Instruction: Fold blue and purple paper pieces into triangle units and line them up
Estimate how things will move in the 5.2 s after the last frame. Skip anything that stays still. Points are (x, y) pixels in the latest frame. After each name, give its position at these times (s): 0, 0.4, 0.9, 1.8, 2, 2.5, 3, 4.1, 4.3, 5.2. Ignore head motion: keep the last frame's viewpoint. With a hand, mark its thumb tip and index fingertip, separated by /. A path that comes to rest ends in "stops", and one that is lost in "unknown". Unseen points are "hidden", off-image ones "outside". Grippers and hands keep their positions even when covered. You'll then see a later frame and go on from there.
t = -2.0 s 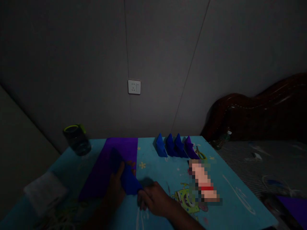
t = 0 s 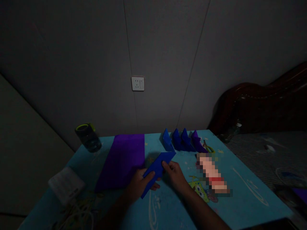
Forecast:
dark blue paper boat: (156, 170) (158, 173) (160, 174) (154, 167) (157, 170) (156, 168) (153, 163) (159, 142) stops
left hand: (156, 171)/(157, 173) (158, 174)/(158, 178) (159, 175)/(161, 181) (151, 166)/(152, 160) (152, 169)/(155, 163) (153, 168)/(154, 163) (146, 168)/(146, 163) (130, 157)/(131, 154) (128, 157)/(129, 155) (119, 158)/(115, 158)
right hand: (162, 162)/(162, 172) (164, 160)/(163, 168) (164, 160)/(163, 167) (159, 168)/(158, 158) (160, 166)/(162, 158) (155, 171)/(157, 168) (158, 167)/(158, 168) (161, 153)/(159, 153) (160, 152)/(158, 152) (156, 161)/(153, 156)

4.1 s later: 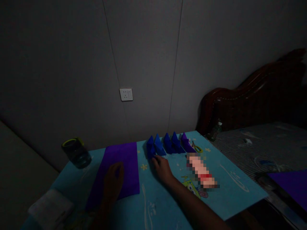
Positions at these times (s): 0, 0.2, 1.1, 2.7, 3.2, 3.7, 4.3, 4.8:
purple paper sheet: (118, 170) (118, 170) (118, 170) (125, 171) (130, 172) (137, 175) (148, 173) (154, 185)
smartphone with lit screen: (201, 171) (201, 171) (201, 171) (216, 170) (220, 174) stops
left hand: (122, 167)/(123, 164) (120, 167)/(121, 165) (111, 170)/(107, 171) (108, 167)/(106, 170) unknown
right hand: (153, 159)/(151, 158) (152, 158)/(151, 158) (149, 167)/(145, 163) (211, 172)/(216, 163) (199, 171)/(199, 159) (160, 162)/(155, 156) (164, 165)/(159, 158) (166, 163)/(165, 167)

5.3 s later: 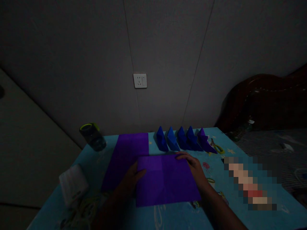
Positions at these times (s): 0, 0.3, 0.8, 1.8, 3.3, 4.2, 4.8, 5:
purple paper sheet: (166, 179) (159, 171) (158, 172) (189, 181) (179, 201) (168, 181) stops
left hand: (147, 169)/(149, 161) (143, 164)/(143, 158) (144, 165)/(143, 160) (138, 163)/(139, 156) (177, 206)/(177, 201) (162, 172)/(164, 160) (162, 181)/(166, 175) (161, 180)/(166, 172)
right hand: (181, 159)/(178, 158) (180, 156)/(174, 153) (170, 166)/(168, 158) (214, 201)/(202, 191) (190, 219)/(184, 204) (180, 173)/(184, 161) (178, 170)/(178, 166) (178, 172)/(177, 171)

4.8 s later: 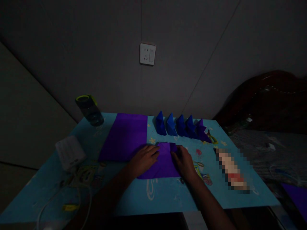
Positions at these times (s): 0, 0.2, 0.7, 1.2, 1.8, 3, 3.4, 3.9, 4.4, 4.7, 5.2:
purple paper sheet: (162, 161) (163, 161) (160, 162) (161, 163) (159, 164) (167, 152) (164, 146) (166, 149) (165, 148) (167, 146) (167, 143)
left hand: (157, 159)/(161, 155) (156, 159)/(161, 153) (157, 160)/(163, 154) (158, 171)/(165, 166) (154, 161)/(159, 151) (156, 152)/(154, 141) (151, 145)/(147, 136) (157, 150)/(156, 145) (154, 149)/(154, 144) (150, 145)/(148, 137) (148, 143)/(146, 135)
right hand: (173, 152)/(174, 149) (173, 154)/(172, 153) (167, 171)/(163, 163) (167, 170)/(162, 163) (165, 159)/(164, 154) (180, 149)/(180, 145) (185, 147)/(187, 137) (186, 145)/(186, 144) (182, 148)/(178, 148) (184, 146)/(182, 152) (183, 147)/(181, 151)

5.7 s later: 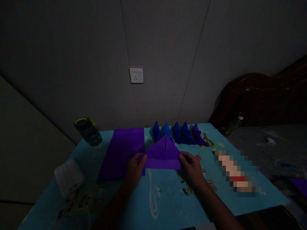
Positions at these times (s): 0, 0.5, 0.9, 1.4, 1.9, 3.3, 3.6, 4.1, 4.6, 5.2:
purple paper sheet: (164, 154) (164, 155) (165, 155) (165, 153) (164, 151) (153, 159) (154, 157) (151, 139) (151, 145) (147, 153)
left hand: (147, 156)/(148, 157) (146, 157)/(146, 156) (147, 159)/(149, 156) (146, 159)/(149, 156) (147, 156)/(145, 149) (138, 167)/(138, 162) (137, 165)/(138, 159) (143, 151)/(145, 145) (148, 161)/(152, 152) (141, 156)/(143, 149)
right hand: (180, 155)/(177, 155) (180, 156)/(179, 157) (183, 157)/(181, 155) (184, 157)/(182, 157) (181, 155)/(180, 152) (170, 170)/(170, 158) (170, 166)/(169, 156) (159, 147)/(156, 144) (158, 153)/(154, 155) (158, 163)/(156, 147)

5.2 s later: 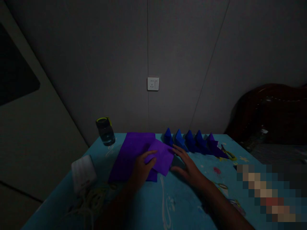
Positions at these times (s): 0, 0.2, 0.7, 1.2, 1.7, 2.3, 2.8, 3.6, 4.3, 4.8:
purple paper sheet: (161, 157) (162, 158) (166, 164) (166, 161) (164, 154) (165, 153) (166, 160) (168, 160) (165, 160) (168, 157)
left hand: (155, 158)/(156, 152) (157, 160)/(159, 154) (159, 160)/(159, 151) (160, 161)/(158, 157) (156, 159)/(154, 158) (160, 163)/(156, 166) (160, 162)/(160, 149) (168, 171)/(165, 151) (160, 159)/(163, 156) unknown
right hand: (172, 168)/(171, 150) (173, 169)/(168, 159) (174, 157)/(173, 151) (175, 157)/(175, 160) (175, 161)/(172, 158) (178, 159)/(177, 161) (173, 158)/(173, 157) (170, 163)/(168, 155) (176, 161)/(171, 153) (178, 162)/(170, 161)

